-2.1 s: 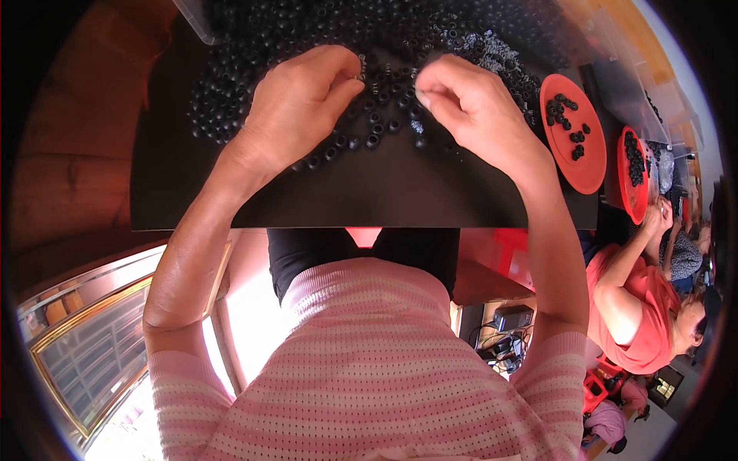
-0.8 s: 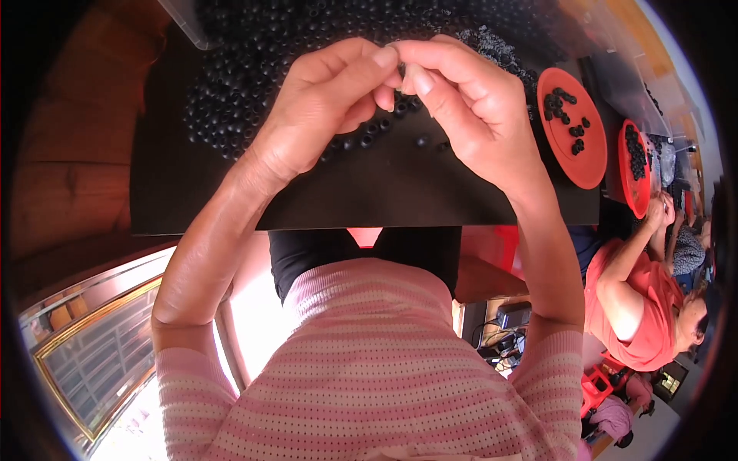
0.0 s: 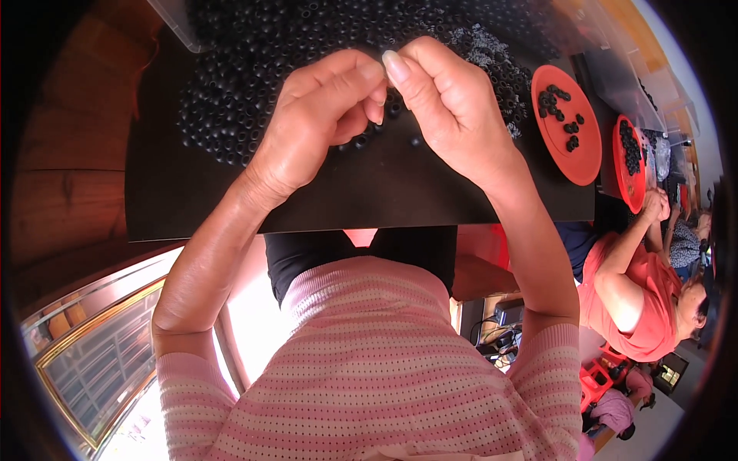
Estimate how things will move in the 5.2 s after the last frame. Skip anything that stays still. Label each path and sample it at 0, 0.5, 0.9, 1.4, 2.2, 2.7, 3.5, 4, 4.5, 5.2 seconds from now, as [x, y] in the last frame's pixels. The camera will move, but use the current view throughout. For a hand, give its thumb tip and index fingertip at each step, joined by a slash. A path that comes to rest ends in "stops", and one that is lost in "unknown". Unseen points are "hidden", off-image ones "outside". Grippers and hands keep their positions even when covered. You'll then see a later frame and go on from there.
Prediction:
tangled small metal springs: [397, 77] [398, 83] [400, 88] [394, 88] hidden hidden [374, 71] hidden hidden [409, 100]
left hand: [372, 68]/[380, 96] [370, 62]/[375, 98] [393, 95]/[393, 103] [382, 85]/[387, 115] [376, 105]/[361, 105] [402, 104]/[393, 85] [363, 56]/[368, 88] [352, 90]/[347, 76] [388, 98]/[375, 105] [410, 114]/[408, 98]
right hand: [386, 62]/[405, 85] [385, 73]/[395, 76] [397, 55]/[400, 105] [396, 77]/[405, 92] [402, 71]/[407, 95] [403, 69]/[408, 97] [382, 64]/[387, 77] [394, 108]/[388, 99] [402, 99]/[404, 87] [411, 78]/[420, 117]

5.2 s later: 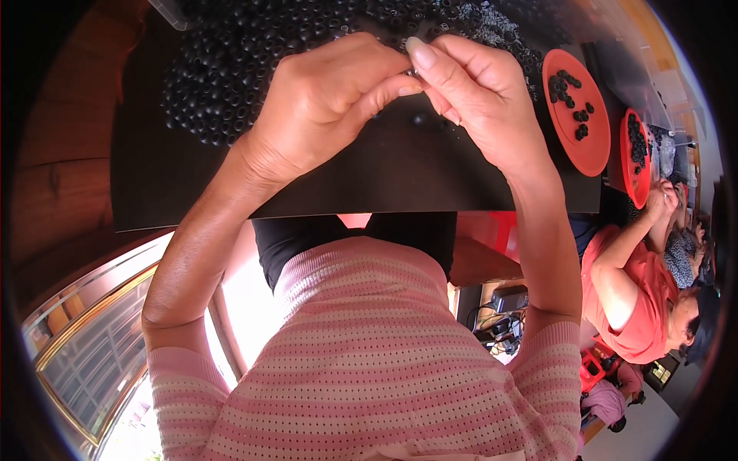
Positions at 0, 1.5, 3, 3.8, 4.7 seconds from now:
black round plastic bead shell: [417, 120] [417, 120] [415, 137] [390, 158] [380, 137]
left hand: [413, 88]/[411, 71] [357, 156]/[353, 146] [392, 132]/[417, 125] [367, 143]/[394, 157] [353, 123]/[392, 136]
right hand: [415, 48]/[423, 93] [454, 122]/[453, 109] [432, 148]/[427, 119] [460, 118]/[453, 104] [399, 125]/[390, 120]

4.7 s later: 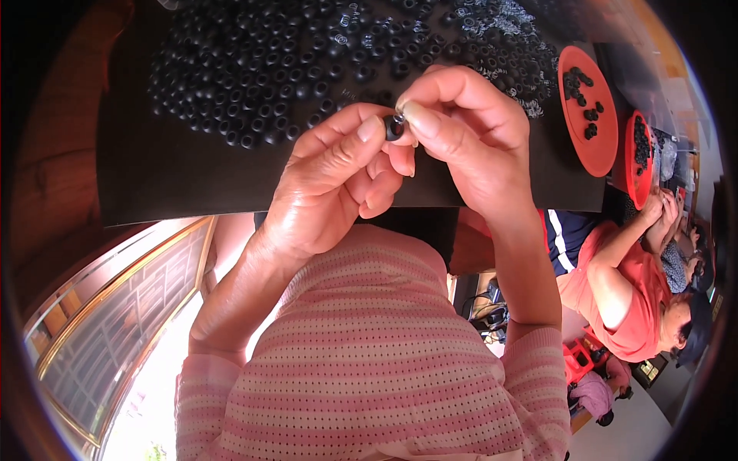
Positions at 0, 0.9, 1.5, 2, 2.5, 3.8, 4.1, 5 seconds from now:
black round plastic bead shell: [392, 128] [400, 203] [411, 144] [407, 136] [406, 128] [418, 144] [423, 146] [424, 171]
small metal coil spring: [399, 118] [411, 135] [417, 145] [412, 138] [409, 129] hidden hidden hidden
small black plastic plunger: hidden [462, 119] hidden hidden [443, 117] [436, 157] [437, 158] [427, 183]
left hand: [363, 112]/[404, 127] [401, 208]/[412, 207] [399, 128]/[419, 148] [387, 120]/[414, 138] [385, 112]/[414, 135] [399, 119]/[421, 161] [413, 131]/[431, 163] [404, 144]/[425, 161]
right hand: [416, 118]/[405, 110] [413, 218]/[409, 201] [461, 129]/[464, 124] [439, 130]/[436, 122] [442, 131]/[445, 120] [435, 157]/[442, 148] [432, 159]/[445, 152] [414, 187]/[425, 151]

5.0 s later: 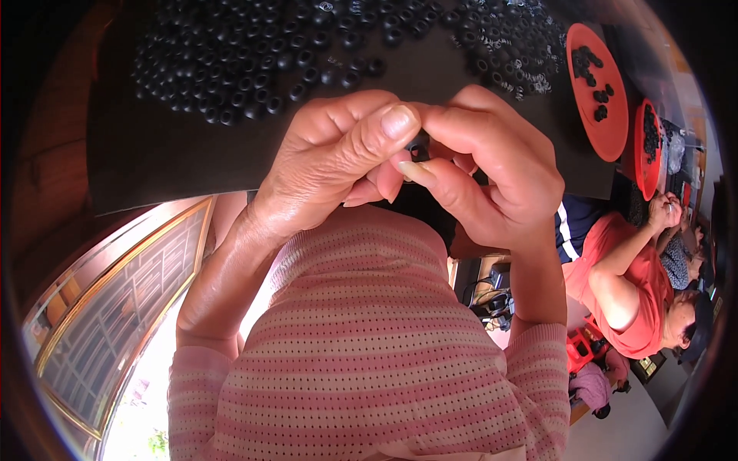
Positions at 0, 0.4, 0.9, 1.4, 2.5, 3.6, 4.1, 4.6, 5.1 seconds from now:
small black plastic plunger: [417, 152] [425, 152] [433, 153] [431, 162] hidden hidden hidden hidden hidden
black round plastic bead shell: hidden hidden hidden hidden hidden [446, 38] [397, 110] [394, 117] [395, 110]
left hand: [391, 109]/[418, 132] [407, 110]/[421, 149] [412, 115]/[423, 159] [413, 125]/[416, 163] [435, 137]/[409, 193] [379, 97]/[410, 160] [367, 90]/[400, 121] [360, 78]/[394, 114] [358, 87]/[400, 100]
right hand: [404, 159]/[416, 117] [414, 155]/[418, 111] [417, 161]/[440, 133] [420, 167]/[428, 106] [592, 96]/[605, 87] [442, 55]/[453, 27] [408, 131]/[398, 81] [405, 137]/[402, 92] [406, 136]/[404, 93]

